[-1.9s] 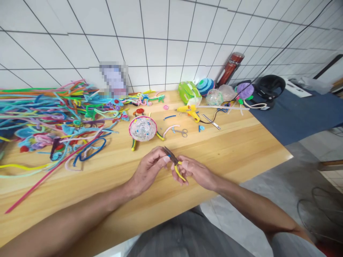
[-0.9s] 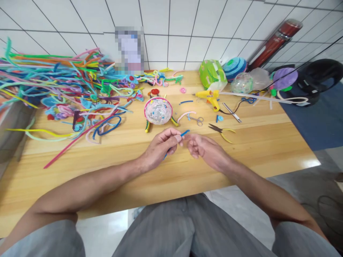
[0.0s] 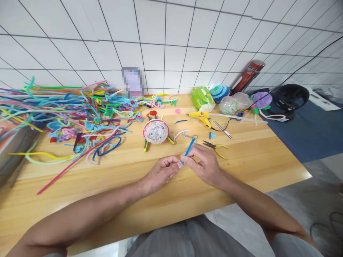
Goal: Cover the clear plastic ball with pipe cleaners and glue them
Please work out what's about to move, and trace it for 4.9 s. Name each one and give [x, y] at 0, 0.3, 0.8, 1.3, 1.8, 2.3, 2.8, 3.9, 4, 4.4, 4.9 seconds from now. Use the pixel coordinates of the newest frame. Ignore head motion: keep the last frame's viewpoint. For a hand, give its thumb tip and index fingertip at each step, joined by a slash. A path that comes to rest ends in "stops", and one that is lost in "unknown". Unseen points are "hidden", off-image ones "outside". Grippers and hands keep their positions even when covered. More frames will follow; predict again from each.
yellow-handled pliers: [215, 148] [215, 148] [215, 148] [215, 148] [215, 148] [215, 148] [215, 148] [214, 148] [214, 147] [218, 153] [181, 137]
blue pipe cleaner piece: [189, 149] [192, 145] [210, 125] [191, 124] stops
blue pipe cleaner piece: hidden hidden [186, 170] [164, 166] [165, 170] [190, 191] [174, 164] [159, 193] [159, 193] [160, 187] [172, 130]
left hand: [185, 164]/[179, 169] [184, 160]/[178, 167] [190, 167]/[183, 174] [176, 150]/[174, 152] [171, 151]/[171, 150] [187, 173]/[184, 171] [175, 164]/[170, 165] [175, 170]/[172, 168] [175, 168]/[173, 168] [175, 167]/[174, 168] [174, 129]/[173, 136]
right hand: [179, 160]/[188, 166] [188, 145]/[191, 154] [199, 128]/[202, 136] [182, 144]/[181, 142] [163, 158]/[171, 159] [182, 176]/[188, 178] [177, 168]/[179, 169] [216, 153]/[218, 144] [218, 153]/[219, 145] [223, 154]/[218, 156] [197, 132]/[183, 145]

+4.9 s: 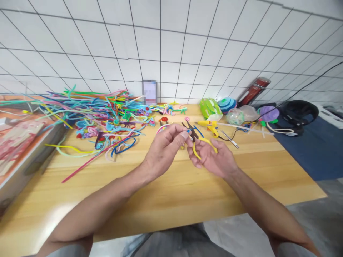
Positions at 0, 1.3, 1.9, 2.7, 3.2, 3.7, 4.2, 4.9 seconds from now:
yellow-handled pliers: [195, 139] [189, 132] [189, 133] [188, 132] [189, 132] [193, 139] [201, 158] [190, 158]
blue pipe cleaner piece: [189, 132] [178, 121] [178, 123] [178, 121] [177, 121] [162, 134] [170, 144] [197, 156]
left hand: [191, 131]/[188, 138] [176, 124]/[179, 132] [177, 125]/[180, 133] [177, 123]/[182, 132] [180, 123]/[181, 131] [175, 116]/[169, 121] [182, 125]/[176, 126] [191, 132]/[185, 135]
right hand: [209, 137]/[195, 148] [193, 138]/[186, 138] [190, 140]/[188, 137] [190, 139]/[187, 134] [190, 139]/[187, 136] [197, 143]/[193, 143] [201, 161]/[199, 158] [186, 139]/[188, 151]

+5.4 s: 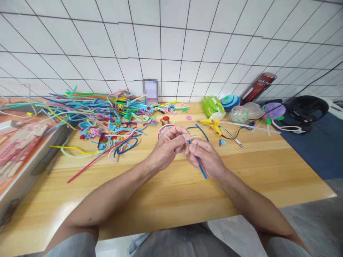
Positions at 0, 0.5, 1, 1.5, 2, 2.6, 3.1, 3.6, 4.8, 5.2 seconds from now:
blue pipe cleaner piece: [200, 164] [198, 161] [196, 156] [197, 155] [190, 138] [181, 128] [187, 132] [205, 144] [189, 171] [181, 164]
left hand: [194, 135]/[186, 137] [194, 134]/[188, 133] [184, 125]/[181, 129] [191, 134]/[184, 135] [194, 133]/[185, 136] [174, 113]/[167, 120] [176, 115]/[168, 121] [190, 135]/[180, 134] [183, 167]/[179, 165] [175, 159]/[174, 160]
right hand: [188, 144]/[186, 154] [187, 141]/[186, 151] [186, 139]/[185, 149] [186, 140]/[184, 148] [186, 138]/[188, 148] [189, 136]/[189, 145] [191, 143]/[192, 132] [216, 145]/[209, 142] [193, 156]/[191, 151] [181, 154]/[181, 152]

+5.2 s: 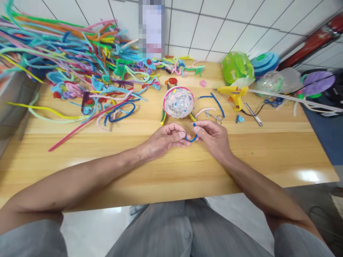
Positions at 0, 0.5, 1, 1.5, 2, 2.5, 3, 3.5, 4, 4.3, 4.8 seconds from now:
blue pipe cleaner piece: [192, 141] [189, 143] [187, 147] [190, 142] [182, 150] [188, 141] stops
yellow hot glue gun: [234, 94] [234, 94] [234, 94] [236, 91] [261, 83] [225, 117] [218, 124] stops
right hand: [192, 128]/[192, 126] [189, 134]/[191, 130] [187, 135]/[187, 134] [233, 100]/[242, 96] [243, 100]/[247, 90] [214, 128]/[217, 123] [211, 132]/[209, 130] [212, 133]/[209, 131] stops

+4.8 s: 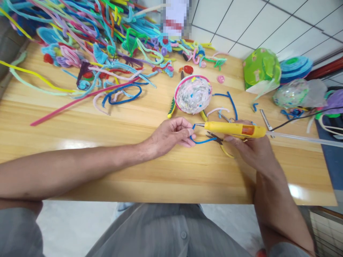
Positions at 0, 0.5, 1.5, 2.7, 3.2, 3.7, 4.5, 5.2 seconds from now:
yellow hot glue gun: [235, 129] [234, 129] [233, 130] [264, 98] stops
left hand: [196, 131]/[191, 130] [196, 132]/[191, 130] [196, 132]/[191, 130] [202, 129]/[190, 129] [202, 133]/[191, 131] [199, 133]/[190, 129] stops
right hand: [224, 135]/[222, 135] [223, 136]/[223, 135] [222, 136]/[221, 136] [263, 122]/[269, 122] [208, 128]/[214, 125] [200, 132]/[196, 133] stops

